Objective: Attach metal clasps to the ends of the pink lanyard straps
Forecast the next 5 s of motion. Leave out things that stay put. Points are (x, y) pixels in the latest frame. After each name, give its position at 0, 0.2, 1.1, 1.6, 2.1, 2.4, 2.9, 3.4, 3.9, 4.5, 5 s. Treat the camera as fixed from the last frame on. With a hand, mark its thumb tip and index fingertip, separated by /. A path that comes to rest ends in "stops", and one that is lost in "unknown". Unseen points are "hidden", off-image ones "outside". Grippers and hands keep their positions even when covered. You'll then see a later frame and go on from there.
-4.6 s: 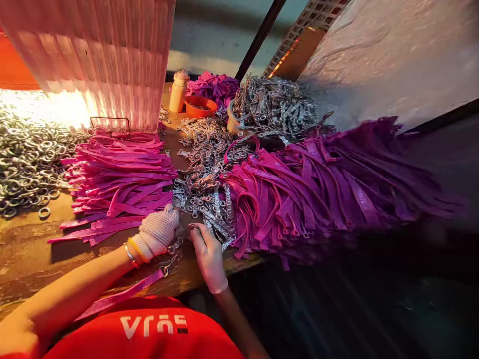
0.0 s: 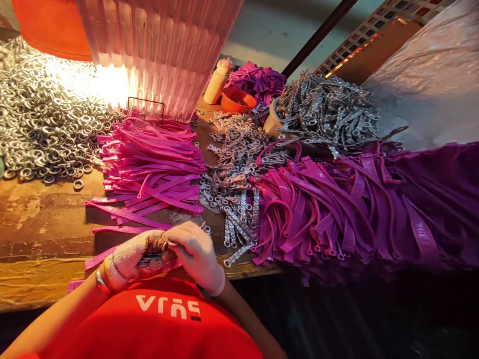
handful of metal rings: hidden (151, 263) hidden hidden (160, 247) hidden hidden hidden (160, 247) (158, 252) (167, 251)
pink lanyard strap: (129, 215) (129, 215) (132, 215) (134, 220) (131, 242) (129, 245) stops
metal clasp: (169, 244) (174, 240) (198, 223) (199, 235) (194, 234) (191, 233) (186, 232) (195, 237) (204, 242) hidden hidden
metal clasp: hidden hidden hidden hidden hidden hidden hidden hidden (202, 190) (183, 234) (184, 244)
right hand: (171, 242)/(163, 239) (177, 237)/(170, 227) (197, 221)/(191, 218) (197, 235)/(192, 229) (184, 234)/(179, 232) (183, 234)/(179, 231) (177, 238)/(177, 222) (176, 245)/(184, 238) (204, 194)/(204, 189) (188, 240)/(183, 227) (183, 243)/(175, 241)

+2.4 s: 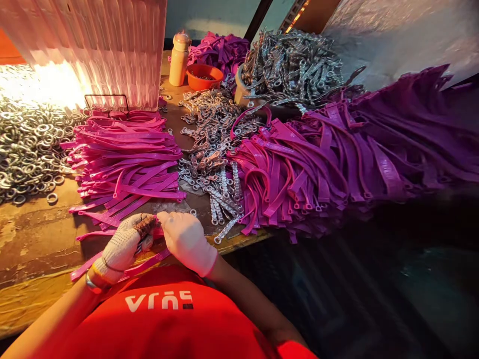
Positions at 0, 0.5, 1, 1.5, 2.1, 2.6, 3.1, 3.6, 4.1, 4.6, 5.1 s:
handful of metal rings: hidden hidden hidden (142, 243) (140, 248) (149, 245) (160, 233) (152, 237) (144, 240) (140, 240) (137, 240)
pink lanyard strap: hidden hidden hidden (116, 217) (116, 217) (116, 217) (116, 217) (126, 212) (119, 234) (113, 261) (123, 255)
metal clasp: (168, 223) (164, 223) (175, 226) (185, 228) hidden hidden hidden hidden hidden hidden hidden
metal clasp: hidden hidden hidden (182, 178) (165, 226) (168, 235) (176, 214) (183, 193) (163, 219) (171, 219) (178, 220)
left hand: (156, 219)/(155, 231) (159, 224)/(157, 237) (160, 233)/(164, 231) (153, 217)/(165, 220) (158, 228)/(154, 239) (165, 239)/(162, 238) (175, 214)/(172, 221) (166, 201)/(177, 195) (159, 216)/(159, 222) (159, 243)/(162, 243) (151, 247)/(154, 251)
right hand: (165, 225)/(162, 223) (162, 230)/(159, 215) (163, 237)/(170, 229) (184, 182)/(184, 177) (170, 229)/(162, 219) (166, 234)/(158, 234) (177, 218)/(175, 225) (185, 195)/(180, 200) (168, 222)/(160, 217) (161, 237)/(161, 224) (160, 247)/(165, 239)

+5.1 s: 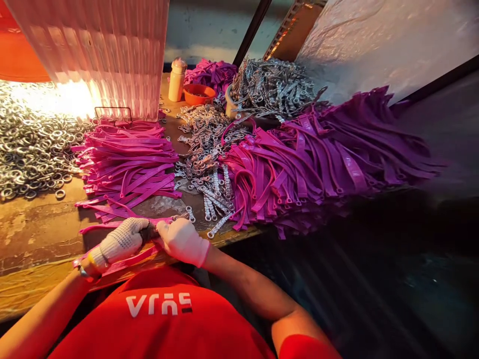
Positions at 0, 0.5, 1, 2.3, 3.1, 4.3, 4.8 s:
handful of metal rings: (137, 227) (134, 227) (139, 231) (156, 225) hidden hidden hidden
pink lanyard strap: (123, 239) (126, 229) hidden hidden hidden hidden hidden
pink lanyard strap: hidden hidden hidden (116, 206) (130, 201) (116, 236) (137, 220)
metal clasp: hidden (178, 184) (183, 196) (171, 214) (171, 205) (166, 221) (181, 216)
left hand: (149, 235)/(152, 240) (140, 202)/(152, 212) (149, 213)/(150, 221) (170, 209)/(164, 217) (171, 197)/(169, 204) (160, 222)/(158, 230) unknown
right hand: (157, 237)/(162, 232) (178, 186)/(176, 183) (188, 196)/(178, 193) (167, 216)/(167, 228) (178, 205)/(171, 199) (170, 223)/(169, 216) (172, 226)/(183, 222)

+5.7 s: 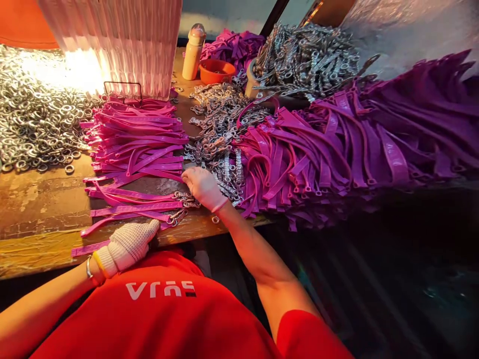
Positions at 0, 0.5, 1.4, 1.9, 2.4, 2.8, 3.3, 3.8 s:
pink lanyard strap: hidden hidden (128, 196) (128, 196) (132, 194) (134, 192) (137, 191) (132, 192)
metal clasp: hidden (190, 173) (161, 217) (158, 217) (175, 199) (189, 184) (206, 165) (189, 162)
right hand: (183, 177)/(184, 177) (191, 178)/(185, 175) (166, 219)/(156, 209) (163, 219)/(163, 224) unknown

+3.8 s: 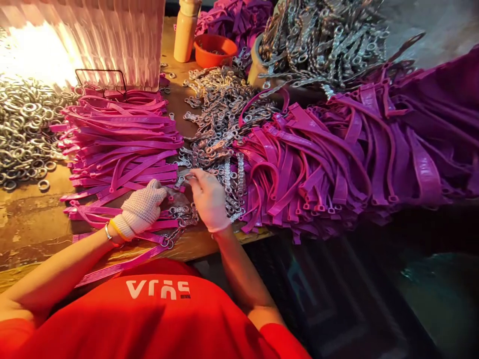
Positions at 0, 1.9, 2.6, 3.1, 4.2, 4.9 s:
handful of metal rings: hidden hidden (116, 253) (119, 263) hidden hidden
pink lanyard strap: (120, 211) (115, 230) (108, 225) hidden hidden hidden
pink lanyard strap: hidden (121, 202) (121, 202) (121, 202) (125, 197) (106, 249)
metal clasp: (183, 178) (166, 237) (173, 227) hidden hidden hidden
metal clasp: hidden hidden (180, 181) (149, 232) (178, 206) hidden
left hand: (160, 199)/(165, 200) (84, 239)/(91, 228) (134, 227)/(134, 236) (141, 237)/(133, 253) (168, 187)/(173, 185) (145, 232)/(142, 238)
right hand: (188, 180)/(182, 176) (161, 240)/(173, 232) (180, 184)/(176, 181) (157, 228)/(146, 222) (183, 207)/(177, 199) (156, 227)/(156, 227)

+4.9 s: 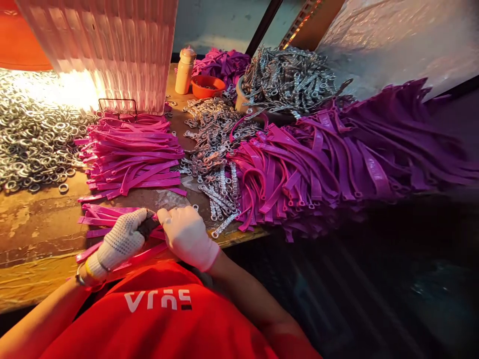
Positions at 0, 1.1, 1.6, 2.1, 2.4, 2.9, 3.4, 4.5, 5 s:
handful of metal rings: hidden hidden hidden hidden (140, 228) (133, 235) hidden hidden hidden
pink lanyard strap: (123, 234) (111, 245) (114, 242) (131, 219) (131, 219) (131, 219) hidden hidden hidden
pink lanyard strap: hidden hidden hidden hidden hidden hidden hidden (126, 218) (145, 256)
metal clasp: hidden hidden hidden hidden (189, 164) (154, 209) (150, 219) (148, 240) (150, 227)
left hand: (156, 223)/(152, 230) (149, 231)/(151, 237) (144, 243)/(153, 246) unknown
right hand: (165, 220)/(165, 221) (156, 231)/(156, 215) (159, 242)/(167, 238) (186, 185)/(193, 183) (194, 166)/(190, 164) (156, 211)/(152, 207) (147, 225)/(149, 228) (146, 238)/(149, 247) (153, 228)/(146, 224)

